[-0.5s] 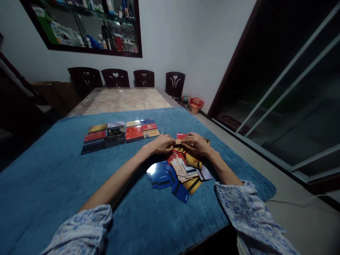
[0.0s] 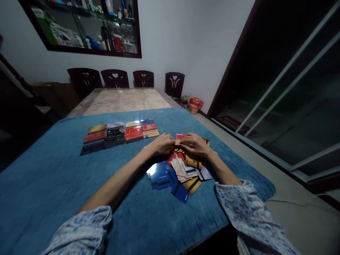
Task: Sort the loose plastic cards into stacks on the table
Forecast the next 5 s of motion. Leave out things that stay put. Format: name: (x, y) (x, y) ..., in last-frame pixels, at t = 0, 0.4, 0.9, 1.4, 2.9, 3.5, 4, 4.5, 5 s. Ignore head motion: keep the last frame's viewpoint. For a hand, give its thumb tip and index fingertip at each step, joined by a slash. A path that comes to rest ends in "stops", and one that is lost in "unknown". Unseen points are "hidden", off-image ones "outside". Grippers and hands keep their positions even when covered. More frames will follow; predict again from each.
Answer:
small stack of tan-gold plastic cards: (178, 142) (178, 142) (178, 141) (177, 141) (175, 138) (170, 135) (162, 130) (154, 132) (151, 133)
left hand: (173, 145)/(172, 148) (172, 144)/(172, 147) (168, 142)/(175, 142) (168, 143)/(175, 138) (168, 143)/(172, 135) (164, 140)/(166, 134) (155, 135)/(157, 132) (148, 137)/(149, 134) (145, 139)/(146, 137)
right hand: (182, 146)/(178, 146) (182, 143)/(179, 144) (184, 141)/(178, 138) (184, 142)/(178, 137) (178, 143)/(176, 133) (174, 139)/(173, 130) (166, 135)/(164, 128) (159, 136)/(158, 131) (156, 138)/(155, 133)

